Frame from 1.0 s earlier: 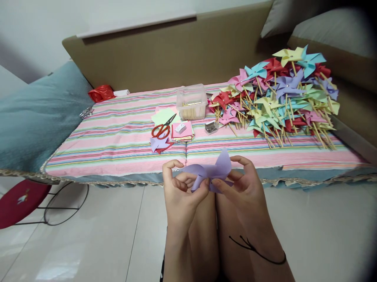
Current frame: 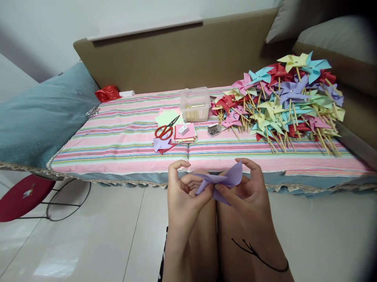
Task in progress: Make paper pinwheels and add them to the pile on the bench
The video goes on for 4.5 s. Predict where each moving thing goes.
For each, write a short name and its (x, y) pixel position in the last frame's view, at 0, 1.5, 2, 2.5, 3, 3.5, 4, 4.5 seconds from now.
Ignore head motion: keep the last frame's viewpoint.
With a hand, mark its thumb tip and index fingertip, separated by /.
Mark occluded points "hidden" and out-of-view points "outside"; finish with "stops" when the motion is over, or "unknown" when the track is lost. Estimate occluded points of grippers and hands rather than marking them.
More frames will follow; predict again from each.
left hand: (214, 185)/(189, 168) (215, 181)/(193, 164) (221, 185)/(198, 163) (216, 183)/(195, 165) (217, 185)/(196, 165) (214, 187)/(197, 168) stops

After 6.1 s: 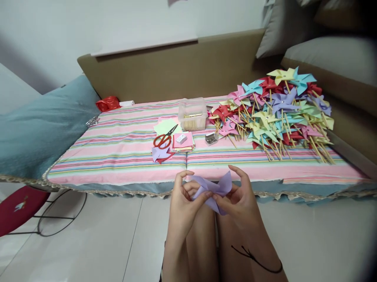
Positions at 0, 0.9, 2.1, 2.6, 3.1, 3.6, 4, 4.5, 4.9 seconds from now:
purple paper pinwheel: (211, 190) (176, 172) hidden (190, 190) (213, 221) (212, 229) (210, 232) (211, 233) (208, 228)
wooden stick: hidden hidden (188, 100) (205, 175) (228, 212) (233, 218) (231, 220) (261, 209) (259, 221)
left hand: (212, 191)/(194, 175) (171, 169)/(164, 169) unknown
right hand: (215, 193)/(229, 167) (190, 112)/(189, 114) (187, 98)/(185, 102) (207, 180)/(202, 187) (234, 216)/(224, 219) (236, 222)/(226, 219) (238, 224)/(225, 218) (257, 215)/(247, 215) (263, 214)/(249, 208)

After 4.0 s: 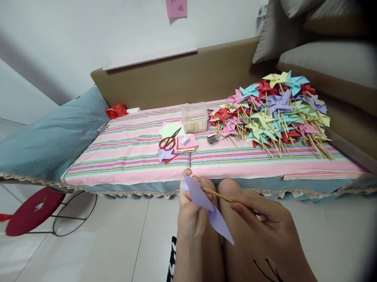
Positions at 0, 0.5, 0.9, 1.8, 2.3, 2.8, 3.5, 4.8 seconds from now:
purple paper pinwheel: (210, 208) (210, 208) (208, 206) (213, 207) (211, 208) (211, 206) (202, 214) (208, 184)
wooden stick: (227, 200) (251, 190) (250, 199) (227, 202) (227, 200) (226, 199) (220, 209) (226, 190)
left hand: (206, 189)/(191, 175) (204, 195)/(190, 174) (202, 194)/(190, 175) (206, 194)/(191, 175) (207, 194)/(192, 175) (206, 191)/(189, 170) (195, 189)/(190, 172) (202, 182)/(192, 172)
right hand: (232, 203)/(222, 198) (248, 195)/(240, 195) (253, 194)/(241, 189) (228, 204)/(219, 202) (229, 204)/(216, 195) (231, 205)/(220, 196) (227, 213)/(214, 203) (231, 193)/(226, 191)

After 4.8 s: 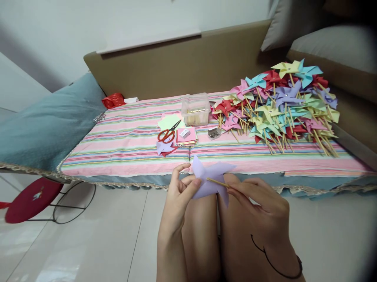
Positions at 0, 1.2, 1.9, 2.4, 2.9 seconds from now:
purple paper pinwheel: (208, 179) (203, 183) (213, 161) (209, 157) (201, 154)
wooden stick: (227, 186) (223, 185) (229, 176) (216, 180) (212, 178)
left hand: (202, 177)/(192, 166) (203, 178)/(184, 167) (172, 165)/(178, 164) (216, 173)/(218, 175) (210, 169)/(211, 171)
right hand: (232, 189)/(228, 188) (232, 189)/(227, 184) (232, 181)/(230, 178) (219, 182)/(216, 181) unknown

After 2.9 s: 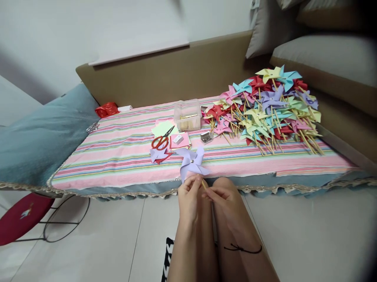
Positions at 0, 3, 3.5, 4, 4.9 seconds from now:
purple paper pinwheel: (192, 162) (295, 79) (295, 79) hidden hidden
small white box: (178, 139) (178, 139) (178, 139) (178, 139) (167, 143)
left hand: (201, 176)/(203, 178) (189, 186)/(189, 178) (187, 185)/(190, 180) (175, 139)/(175, 137) (167, 139)/(165, 141)

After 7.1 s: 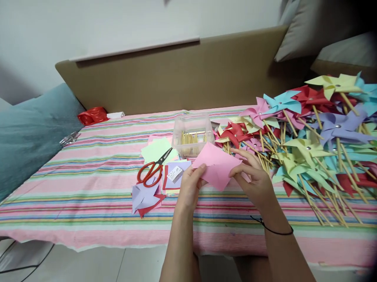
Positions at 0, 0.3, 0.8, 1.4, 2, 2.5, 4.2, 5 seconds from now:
small white box: (175, 173) (175, 173) (175, 173) (175, 173) hidden hidden (164, 173) (175, 175)
pink paper square: (216, 165) (216, 167) (195, 169) (145, 197) (145, 200) (142, 201) (133, 204) (133, 204)
purple paper square: (178, 175) (178, 175) (178, 175) (178, 175) (178, 175) (178, 175) (180, 171) (209, 167)
left hand: (205, 163)/(209, 161) (210, 168)/(208, 162) (196, 168)/(192, 165) (145, 195)/(138, 194) (145, 200)/(137, 199) (145, 199)/(130, 195) (163, 176)/(162, 176) (167, 179)/(170, 179)
right hand: (234, 171)/(230, 179) (234, 171)/(229, 178) (213, 170)/(209, 179) (168, 180)/(161, 179) (150, 175)/(149, 179) (152, 176)/(149, 178) (190, 178)/(189, 181) (214, 180)/(219, 179)

